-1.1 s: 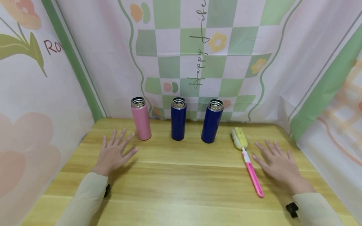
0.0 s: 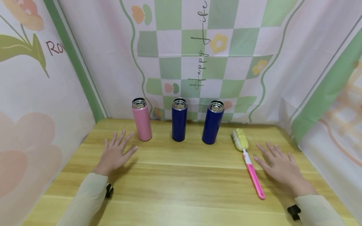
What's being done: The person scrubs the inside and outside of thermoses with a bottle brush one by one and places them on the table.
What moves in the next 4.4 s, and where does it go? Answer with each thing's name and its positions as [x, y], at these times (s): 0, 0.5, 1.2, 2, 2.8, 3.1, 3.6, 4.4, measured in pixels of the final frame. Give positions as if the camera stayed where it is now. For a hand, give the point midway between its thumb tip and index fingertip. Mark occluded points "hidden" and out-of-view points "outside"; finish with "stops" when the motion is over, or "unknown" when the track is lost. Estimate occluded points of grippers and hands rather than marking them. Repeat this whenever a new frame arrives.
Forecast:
bottle brush with pink handle and yellow sponge head: [248, 162] [248, 162] [248, 162] [248, 162] [249, 162] [249, 162] [255, 159] [261, 146]
left hand: [142, 140] [142, 135] [145, 124] [151, 118] [150, 118] [150, 117] [151, 120] [153, 124]
right hand: [264, 151] [264, 153] [261, 158] [259, 166] [257, 176] [261, 178] [268, 173] [283, 155]

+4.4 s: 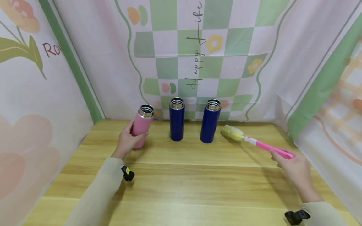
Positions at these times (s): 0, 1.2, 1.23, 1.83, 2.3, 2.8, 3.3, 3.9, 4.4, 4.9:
pink thermos: [141, 127] [162, 138] [162, 138] [169, 144] [173, 147] [175, 147] [176, 150] [175, 149] [176, 147] [179, 147]
bottle brush with pink handle and yellow sponge head: [257, 143] [264, 142] [263, 142] [255, 142] [248, 140] [243, 139] [237, 142] [230, 141] [219, 142] [206, 145]
left hand: [151, 124] [169, 139] [169, 139] [175, 145] [179, 147] [182, 148] [183, 150] [183, 150] [184, 148] [186, 148]
right hand: [279, 152] [293, 138] [293, 138] [288, 138] [284, 137] [279, 136] [274, 138] [265, 138] [254, 139] [240, 143]

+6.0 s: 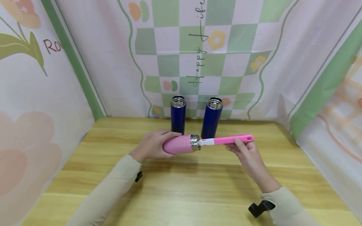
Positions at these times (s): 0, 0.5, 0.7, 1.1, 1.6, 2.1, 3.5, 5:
bottle brush with pink handle and yellow sponge head: [208, 142] [214, 141] [216, 140] [221, 140] [223, 141] [221, 142] [206, 143] [209, 139]
right hand: [241, 139] [250, 138] [253, 138] [257, 138] [260, 138] [257, 139] [230, 140] [242, 134]

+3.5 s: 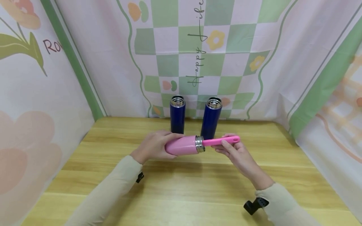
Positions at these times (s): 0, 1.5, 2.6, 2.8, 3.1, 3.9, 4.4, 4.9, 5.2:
pink thermos: [182, 146] [176, 144] [171, 144] [170, 144] [162, 146] [167, 145] [168, 146] stops
bottle brush with pink handle and yellow sponge head: [205, 143] [208, 139] [224, 135] [228, 135] [250, 130] [234, 140] [230, 133] [230, 130] [232, 131]
left hand: [189, 147] [182, 146] [178, 145] [176, 146] [170, 146] [174, 146] stops
right hand: [229, 140] [241, 133] [259, 129] [264, 128] [283, 126] [270, 129] [266, 128] stops

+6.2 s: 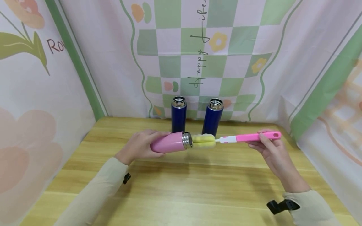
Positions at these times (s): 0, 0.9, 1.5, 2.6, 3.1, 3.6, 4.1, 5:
bottle brush with pink handle and yellow sponge head: [232, 139] [233, 141] [233, 134] [233, 135] [232, 137] [235, 137] [235, 134] [227, 126]
left hand: [175, 145] [174, 144] [176, 148] [176, 148] [175, 145] [173, 142] [174, 139] [175, 133]
right hand: [266, 135] [269, 135] [270, 132] [267, 134] [266, 135] [269, 134] [271, 132] [264, 125]

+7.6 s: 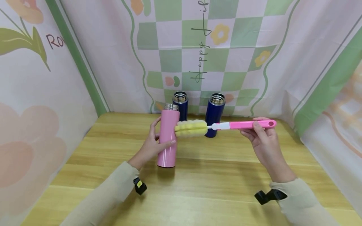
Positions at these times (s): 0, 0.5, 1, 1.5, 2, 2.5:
pink thermos: [169, 136] [170, 137] [171, 134] [167, 130] [163, 127] [163, 128]
bottle brush with pink handle and yellow sponge head: [225, 126] [230, 120] [231, 120] [223, 128] [220, 137] [222, 144]
left hand: [175, 128] [177, 129] [176, 127] [170, 122] [165, 120] [164, 119]
right hand: [261, 122] [267, 120] [266, 122] [259, 127] [255, 133] [255, 136]

